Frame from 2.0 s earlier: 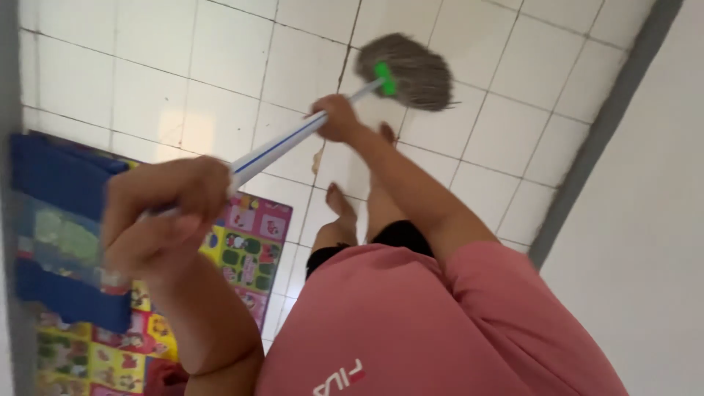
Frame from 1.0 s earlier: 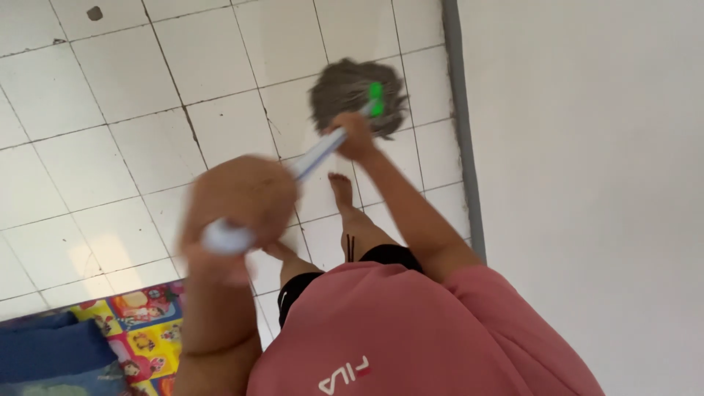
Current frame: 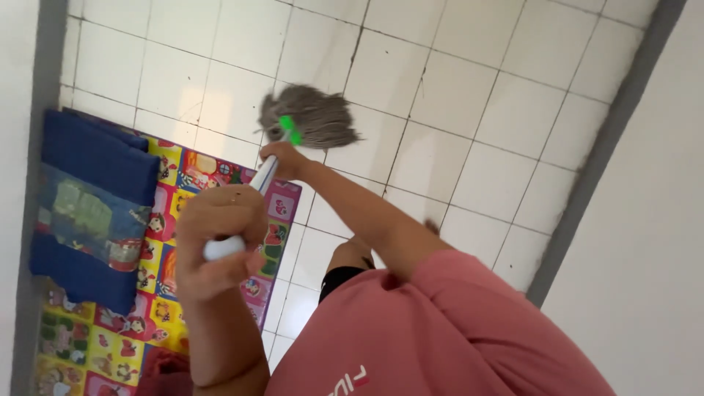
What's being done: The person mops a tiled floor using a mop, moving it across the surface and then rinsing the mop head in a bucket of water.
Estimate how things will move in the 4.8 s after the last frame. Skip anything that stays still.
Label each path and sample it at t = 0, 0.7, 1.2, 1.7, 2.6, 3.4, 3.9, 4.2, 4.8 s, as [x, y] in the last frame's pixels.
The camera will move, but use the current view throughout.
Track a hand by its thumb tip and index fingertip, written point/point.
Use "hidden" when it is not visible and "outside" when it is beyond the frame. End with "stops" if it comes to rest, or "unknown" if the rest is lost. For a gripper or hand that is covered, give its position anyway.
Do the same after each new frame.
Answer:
string mop with white handle and green clamp: [268, 166] [496, 230] [506, 264] [311, 327] outside outside outside outside outside
left hand: [246, 268]/[239, 248] [509, 363]/[492, 328] [485, 344]/[475, 333] outside outside outside outside outside outside
right hand: [261, 170]/[268, 164] [444, 207]/[452, 206] [478, 233]/[483, 232] [291, 272]/[294, 267] [491, 342]/[496, 346] outside outside outside outside

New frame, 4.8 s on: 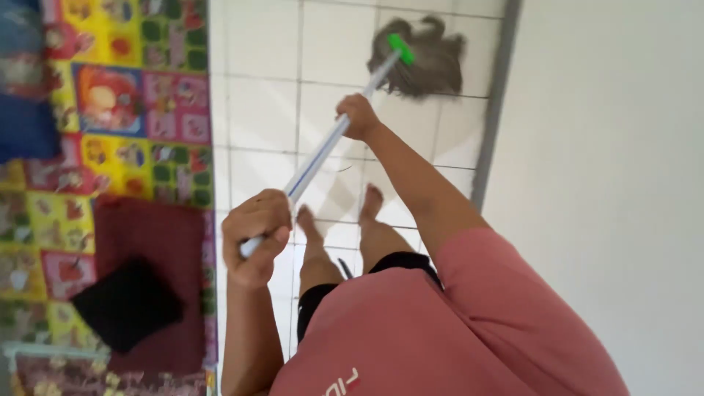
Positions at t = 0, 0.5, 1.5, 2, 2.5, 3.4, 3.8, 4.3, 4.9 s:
string mop with white handle and green clamp: [340, 126] [231, 194] [265, 307] [283, 365] [422, 371] outside outside outside outside
left hand: [284, 241]/[276, 243] [195, 377]/[214, 341] outside outside outside outside outside outside outside
right hand: [335, 123]/[338, 119] [233, 191]/[236, 185] [275, 252]/[279, 251] [262, 309]/[276, 306] [398, 309]/[405, 313] [255, 360]/[258, 353] outside [343, 351]/[344, 348] [383, 351]/[390, 350]

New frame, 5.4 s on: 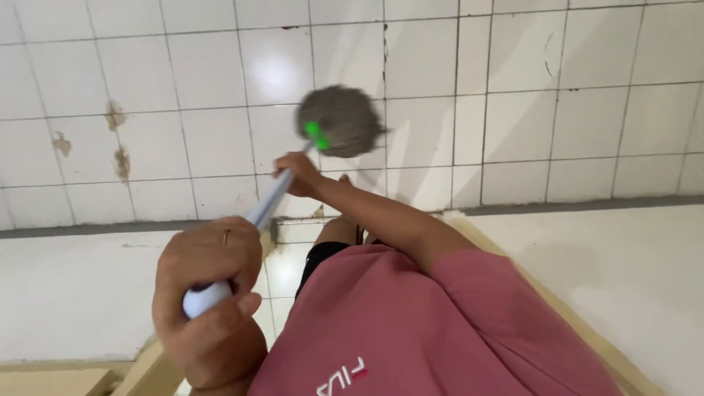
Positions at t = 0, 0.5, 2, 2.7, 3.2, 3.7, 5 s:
string mop with white handle and green clamp: [284, 180] [372, 215] [318, 372] [342, 375] outside outside outside
left hand: [252, 315]/[245, 277] outside/[360, 385] outside outside outside outside outside
right hand: [274, 174]/[284, 176] [343, 205]/[348, 205] [318, 301]/[324, 300] [350, 301]/[354, 301] [248, 357]/[258, 357] [329, 342]/[336, 346] outside

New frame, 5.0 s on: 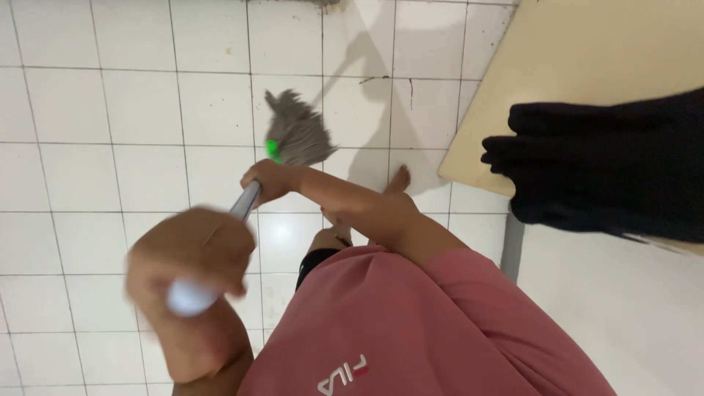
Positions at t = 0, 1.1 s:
string mop with white handle and green clamp: [251, 192] [428, 101]
left hand: [213, 320]/[234, 289] [412, 148]/[409, 147]
right hand: [254, 204]/[256, 194] [417, 99]/[415, 89]

